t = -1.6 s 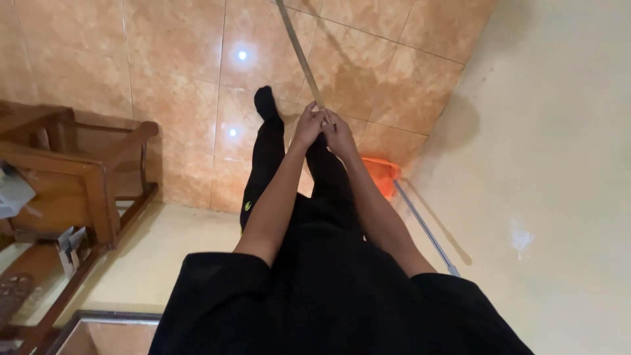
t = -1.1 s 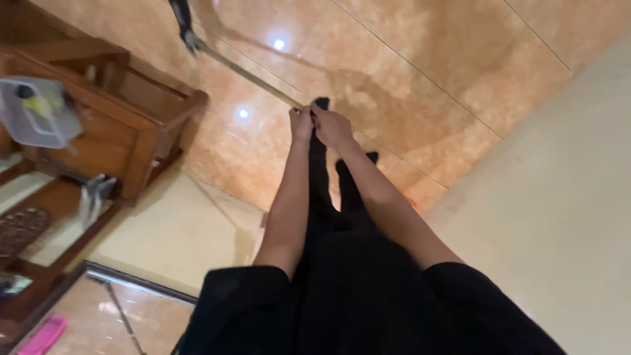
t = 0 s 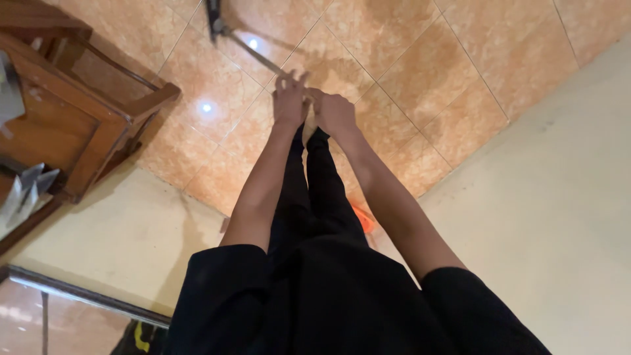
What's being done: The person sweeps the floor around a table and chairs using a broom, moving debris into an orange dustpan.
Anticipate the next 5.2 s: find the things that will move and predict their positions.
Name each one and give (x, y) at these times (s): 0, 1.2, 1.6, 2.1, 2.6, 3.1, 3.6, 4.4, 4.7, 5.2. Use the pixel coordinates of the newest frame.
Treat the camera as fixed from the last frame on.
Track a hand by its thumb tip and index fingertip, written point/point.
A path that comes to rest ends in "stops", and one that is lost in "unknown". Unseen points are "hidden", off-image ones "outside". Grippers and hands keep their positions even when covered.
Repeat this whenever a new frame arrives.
wooden-handled broom with black bristles: (246, 48) (208, 33) outside outside outside (305, 27) (404, 35) (400, 73) (425, 56) (449, 114)
left hand: (303, 104)/(306, 74) (287, 80)/(286, 80) (217, 14)/(221, 11) (270, 17)/(269, 12) (310, 60)/(303, 54) (315, 89)/(309, 83) (344, 93)/(341, 85) (362, 121)/(353, 113) (367, 115)/(360, 107) (399, 143)/(395, 128)
right hand: (317, 104)/(308, 88) (291, 85)/(285, 74) (218, 17)/(209, 3) (336, 16)/outside (332, 63)/(334, 44) (359, 90)/(351, 69) (402, 88)/(411, 76) (434, 125)/(430, 117) (430, 116)/(434, 105) (416, 158)/(424, 160)

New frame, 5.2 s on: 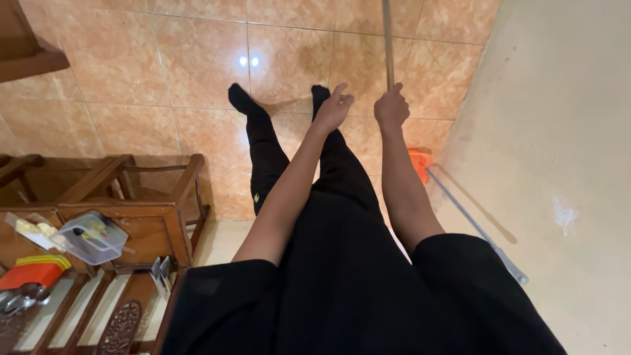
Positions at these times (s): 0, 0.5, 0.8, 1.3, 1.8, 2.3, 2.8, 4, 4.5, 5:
wooden-handled broom with black bristles: (387, 30) (320, 46) (289, 13) (413, 43) (374, 23) (408, 21) (490, 66) outside outside outside
left hand: (352, 96)/(344, 84) (315, 94)/(303, 89) (312, 88)/(303, 81) (377, 105)/(370, 94) (363, 82)/(353, 84) (404, 76)/(391, 65) (464, 75)/(453, 66) (490, 1)/outside outside outside
right hand: (385, 94)/(396, 89) (311, 98)/(314, 102) (319, 78)/(321, 79) (399, 104)/(404, 102) (363, 84)/(361, 86) (407, 78)/(409, 67) (466, 99)/(467, 100) outside outside outside

